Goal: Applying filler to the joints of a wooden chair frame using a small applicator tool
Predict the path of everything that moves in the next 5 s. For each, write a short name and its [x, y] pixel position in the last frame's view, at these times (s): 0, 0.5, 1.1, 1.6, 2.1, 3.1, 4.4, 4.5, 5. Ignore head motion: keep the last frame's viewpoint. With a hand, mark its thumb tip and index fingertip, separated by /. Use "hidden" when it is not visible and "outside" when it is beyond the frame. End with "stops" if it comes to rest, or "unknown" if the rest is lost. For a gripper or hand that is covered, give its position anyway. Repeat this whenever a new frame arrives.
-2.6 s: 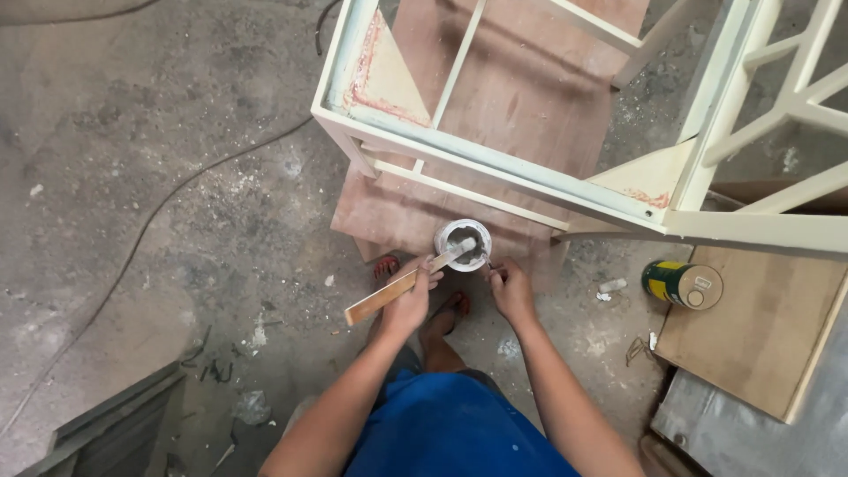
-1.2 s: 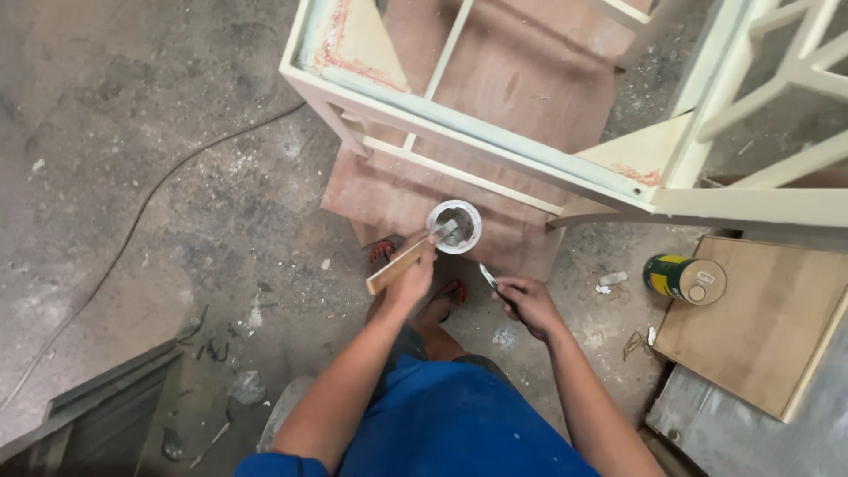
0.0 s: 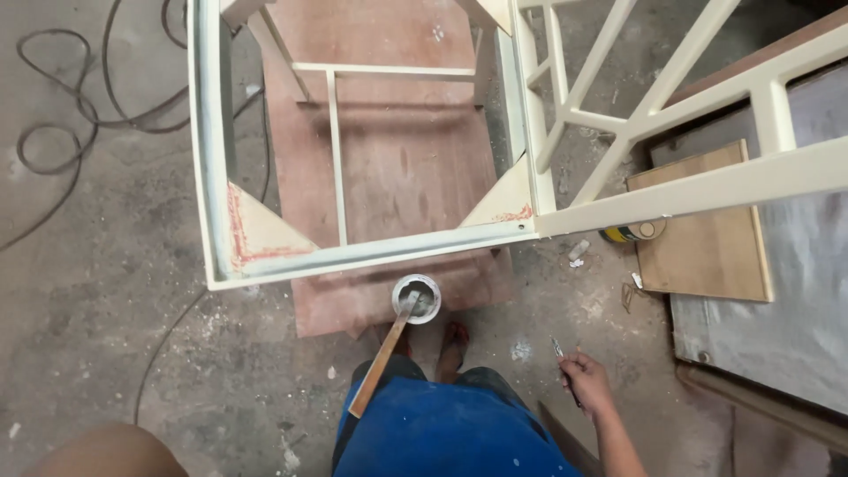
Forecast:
cream wooden lattice-back chair frame: [424, 133] [424, 133] [424, 133] [423, 159] [428, 160] [433, 157] [444, 140] [444, 140] [415, 154]
small metal applicator tool: [566, 367] [558, 377] [548, 316] [531, 278] [530, 279] [527, 280] [534, 319] [541, 333] [550, 280]
right hand: [560, 363]/[558, 364] [556, 363]/[552, 363] [545, 309]/[543, 327] [534, 273]/[527, 293] [534, 274]/[520, 287] [527, 275]/[516, 285] [534, 315]/[524, 332] [537, 328]/[533, 346] [548, 272]/[544, 290]

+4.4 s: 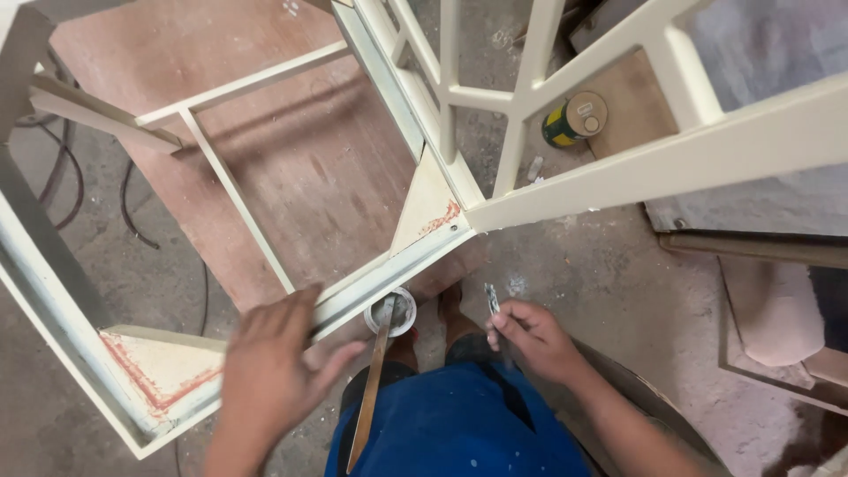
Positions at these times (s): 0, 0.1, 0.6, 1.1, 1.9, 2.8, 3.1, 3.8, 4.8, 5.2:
cream wooden lattice-back chair frame: [325, 179] [325, 179] [300, 197] [295, 203] [292, 200] [297, 182] [299, 166] [304, 155] outside outside
small metal applicator tool: [498, 321] [511, 328] [498, 280] [499, 273] [496, 276] [525, 293] [560, 309] [575, 296] [512, 80] [475, 84]
left hand: [360, 341]/[322, 284] [380, 332]/[346, 275] [360, 310]/[350, 276] [376, 309]/[350, 275] [371, 302]/[352, 273] [373, 308]/[356, 274] [379, 311]/[354, 276] [344, 303]/[347, 285] [212, 34]/[86, 27] outside
right hand: [497, 318]/[493, 337] [505, 326]/[508, 344] [492, 275]/[497, 291] [489, 255]/[493, 260] [483, 248]/[491, 258] [520, 288]/[524, 294] [552, 308]/[558, 301] [567, 295]/[575, 300] [508, 90]/[511, 106] [460, 86]/[462, 94]

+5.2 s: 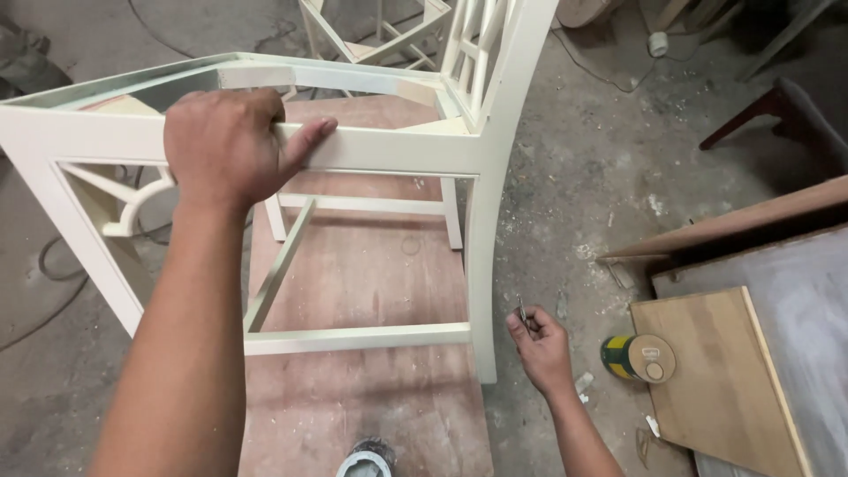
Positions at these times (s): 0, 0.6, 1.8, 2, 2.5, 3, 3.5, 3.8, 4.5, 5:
cream wooden lattice-back chair frame: [338, 146] [336, 145] [344, 112] [331, 123] [316, 155] [314, 174] [321, 186] [339, 178] [350, 173] [358, 175]
small metal applicator tool: [526, 319] [527, 246] [570, 314] [565, 311] [551, 305] [534, 298] [509, 300] [509, 300] [530, 289] [518, 301]
left hand: [331, 119]/[260, 137] [328, 95]/[259, 118] [342, 86]/[284, 94] [337, 103]/[285, 108] [330, 131]/[287, 130] [340, 164]/[299, 168] outside [88, 238]/[132, 223] [86, 204]/[35, 157] [6, 208]/[37, 187]
right hand: [512, 316]/[513, 321] [504, 243]/[514, 250] [562, 317]/[562, 324] unknown

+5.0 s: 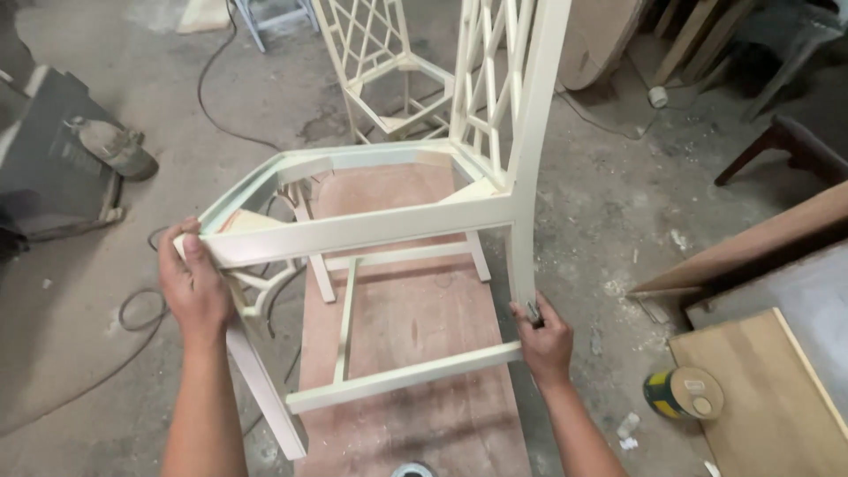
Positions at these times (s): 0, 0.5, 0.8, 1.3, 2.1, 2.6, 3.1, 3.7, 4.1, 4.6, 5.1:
cream wooden lattice-back chair frame: [398, 212] [395, 220] [387, 214] [368, 203] [327, 208] [312, 216] [316, 215] [311, 216] stops
small metal applicator tool: [531, 313] [536, 319] [537, 315] [529, 298] [395, 275] [270, 255] [257, 234] [249, 240] [246, 246] [241, 247] [248, 245]
left hand: [186, 237]/[196, 227] [212, 248]/[197, 235] [197, 245]/[200, 231] [165, 226]/[190, 209] [167, 223]/[187, 201] [183, 238]/[187, 207] [182, 239]/[191, 207] [180, 241]/[188, 209] stops
right hand: [513, 309]/[529, 293] [517, 316]/[535, 297] [520, 311]/[537, 294] [508, 303]/[538, 278] [448, 420]/[454, 393] [278, 264]/[258, 243] [275, 251]/[249, 231] [258, 260]/[245, 235] [257, 268]/[244, 244] [254, 270]/[238, 248] [257, 267]/[245, 242]

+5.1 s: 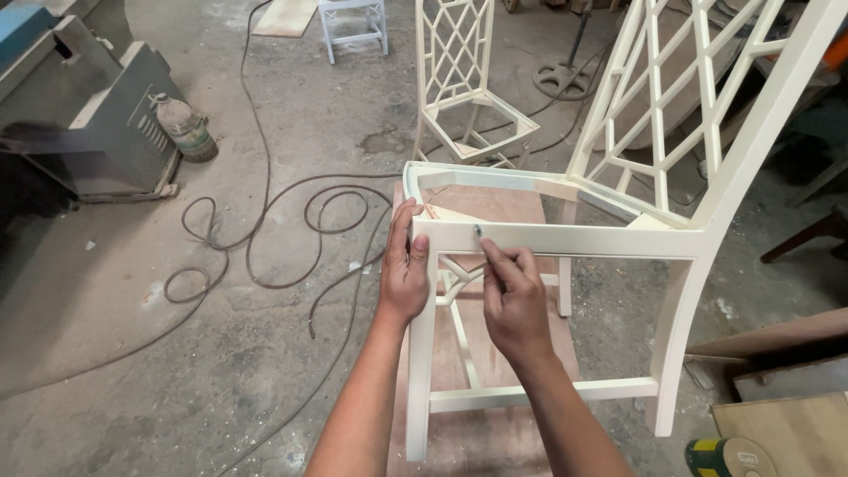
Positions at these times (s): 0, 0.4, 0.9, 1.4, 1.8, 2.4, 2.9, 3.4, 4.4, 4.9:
cream wooden lattice-back chair frame: [556, 232] [558, 231] [553, 233] [553, 237] [558, 236] [566, 233] [574, 229] [571, 226] [574, 219] [567, 222]
small metal applicator tool: [484, 245] [488, 243] [487, 234] [485, 251] [495, 251] [624, 330] [628, 318] [492, 295] [636, 277] [712, 272]
left hand: [421, 235]/[419, 207] [420, 234]/[418, 206] [422, 237]/[419, 207] [421, 243]/[419, 213] [420, 242]/[419, 212] [441, 245]/[411, 205] [427, 232]/[416, 203] [418, 235]/[414, 199] [436, 224]/[418, 194] [438, 230]/[413, 196]
right hand: [489, 267]/[481, 241] [496, 272]/[486, 246] [503, 256]/[486, 239] [490, 271]/[484, 247] [500, 271]/[494, 246] [619, 333]/[618, 309] [627, 327]/[624, 306] [507, 303]/[529, 223] [655, 284]/[671, 232] [710, 271]/[709, 261]

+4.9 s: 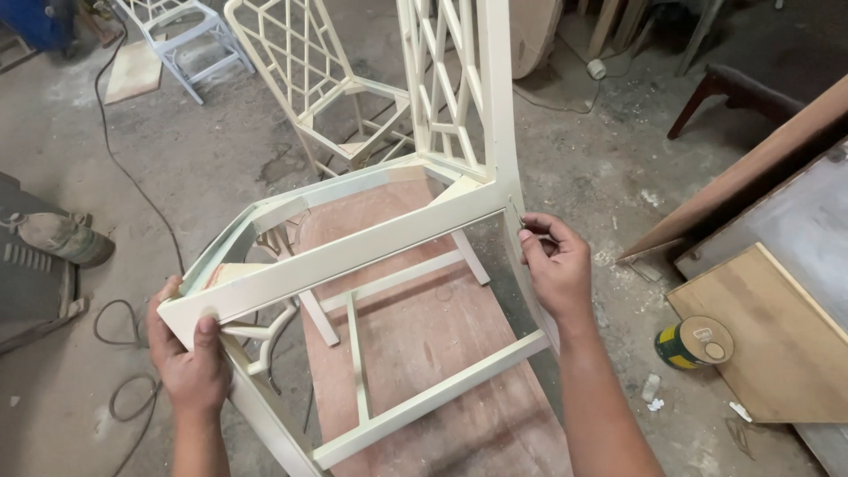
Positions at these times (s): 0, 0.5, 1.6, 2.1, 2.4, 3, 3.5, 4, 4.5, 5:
small metal applicator tool: [527, 231] [511, 201] [521, 249] [485, 228] [494, 240] [493, 234] [500, 227] [503, 219] [530, 236] [523, 226]
right hand: [524, 231]/[522, 219] [516, 218]/[511, 197] [519, 265]/[519, 244] [480, 242]/[486, 225] [494, 257]/[494, 233] [496, 252]/[493, 226] [515, 246]/[496, 228] [508, 232]/[500, 223] [532, 248]/[528, 228] [530, 237]/[527, 219]

